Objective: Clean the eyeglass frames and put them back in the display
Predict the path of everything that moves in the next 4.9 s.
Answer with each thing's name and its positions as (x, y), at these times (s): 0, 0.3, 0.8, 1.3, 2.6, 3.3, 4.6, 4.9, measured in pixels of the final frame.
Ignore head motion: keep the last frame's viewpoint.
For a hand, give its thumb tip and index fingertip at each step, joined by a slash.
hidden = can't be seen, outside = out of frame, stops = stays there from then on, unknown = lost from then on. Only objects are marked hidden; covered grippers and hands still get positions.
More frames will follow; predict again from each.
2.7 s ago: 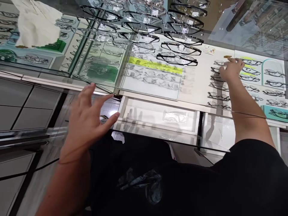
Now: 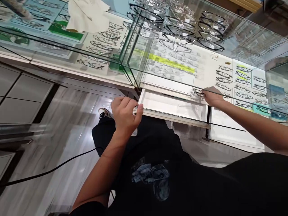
two black eyeglass frames: (211, 41) (211, 41) (211, 41) (211, 41) (206, 39) (199, 108) (201, 81) (201, 81)
right hand: (203, 95)/(202, 96) (206, 91)/(203, 90) (205, 94)/(202, 93) (203, 97)/(201, 96) (205, 36)/(210, 42) (211, 113)/(197, 111) (204, 84)/(203, 83) (205, 83)/(202, 82)

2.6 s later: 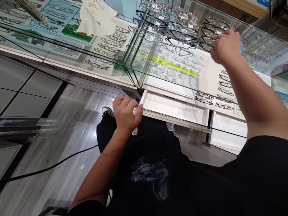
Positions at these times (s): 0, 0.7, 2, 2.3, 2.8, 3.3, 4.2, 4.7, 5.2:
two black eyeglass frames: (208, 44) (197, 112) (203, 85) (203, 85) (203, 84) (204, 84) stops
two dark eyeglass frames: (213, 29) (213, 29) (213, 29) (213, 29) (213, 29) (213, 29) (213, 31) (209, 30) (214, 73)
right hand: (208, 41)/(213, 47) (209, 117)/(196, 115) (206, 88)/(205, 87) (207, 87)/(205, 86) (208, 87)/(206, 87) (208, 86)/(206, 88) (217, 34)/(220, 32) (214, 33)/(218, 42) (225, 83)/(209, 78)

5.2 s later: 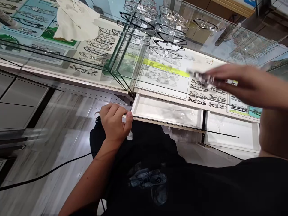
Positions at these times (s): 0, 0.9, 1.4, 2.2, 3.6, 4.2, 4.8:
two dark eyeglass frames: (202, 79) (199, 75) (198, 73) stops
right hand: (214, 88)/(198, 83) (203, 77)/(201, 72) (199, 73)/(199, 70) (200, 73)/(199, 74) (201, 72)/(199, 74) (197, 72)/(196, 71) (184, 63)/(193, 71)

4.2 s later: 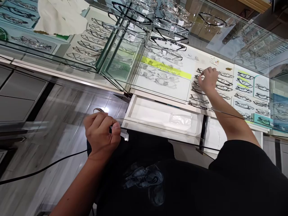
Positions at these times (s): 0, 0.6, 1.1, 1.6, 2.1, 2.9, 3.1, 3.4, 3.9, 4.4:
black eyeglass frames: (212, 20) (212, 20) (209, 17) (190, 72) (180, 90) (206, 66) stops
left hand: (117, 124)/(117, 127) (117, 124)/(117, 128) (118, 123)/(116, 127) (117, 123)/(117, 128) (118, 124)/(117, 129) (117, 123)/(117, 127) (116, 122)/(118, 126) (117, 122)/(118, 126) (119, 123)/(119, 126) (76, 101)/(86, 99)
right hand: (200, 74)/(199, 73) (182, 69)/(194, 78) (205, 20)/(213, 34) (206, 123)/(184, 100) (178, 97)/(180, 86) (203, 63)/(205, 65) (202, 63)/(204, 66) (202, 62)/(203, 66) (150, 99)/(156, 102) (156, 55)/(160, 50)

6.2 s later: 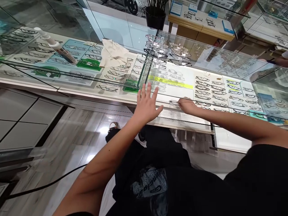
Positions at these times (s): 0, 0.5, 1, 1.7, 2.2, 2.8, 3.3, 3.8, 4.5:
two thin-rimmed eyeglass frames: (175, 103) (182, 97) (182, 97) (182, 99) stops
two black-rimmed eyeglass frames: (180, 61) (180, 61) (180, 61) (180, 61) (180, 61) (177, 59) (183, 113) (182, 93) (184, 88)
right hand: (180, 105)/(180, 106) (186, 100)/(185, 100) (186, 101)/(185, 99) (186, 102)/(186, 101) (176, 79)/(181, 83) (177, 58)/(179, 63) (186, 112)/(183, 116) (188, 95)/(185, 95) (187, 91)/(185, 90)

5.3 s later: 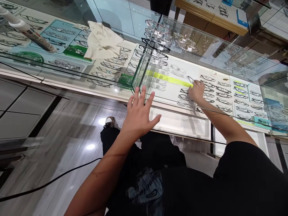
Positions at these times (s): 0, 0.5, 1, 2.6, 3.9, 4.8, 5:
clear eyeglass frames: (185, 42) (185, 42) (185, 42) (185, 42) (181, 38) (168, 75) (166, 82)
left hand: (159, 114)/(153, 92) (159, 115)/(154, 93) (159, 114)/(153, 92) (159, 116)/(152, 94) (158, 117)/(151, 95) (149, 116)/(145, 94) (148, 115)/(145, 94)
right hand: (191, 86)/(192, 83) (187, 78)/(188, 81) (192, 83)/(188, 84) unknown

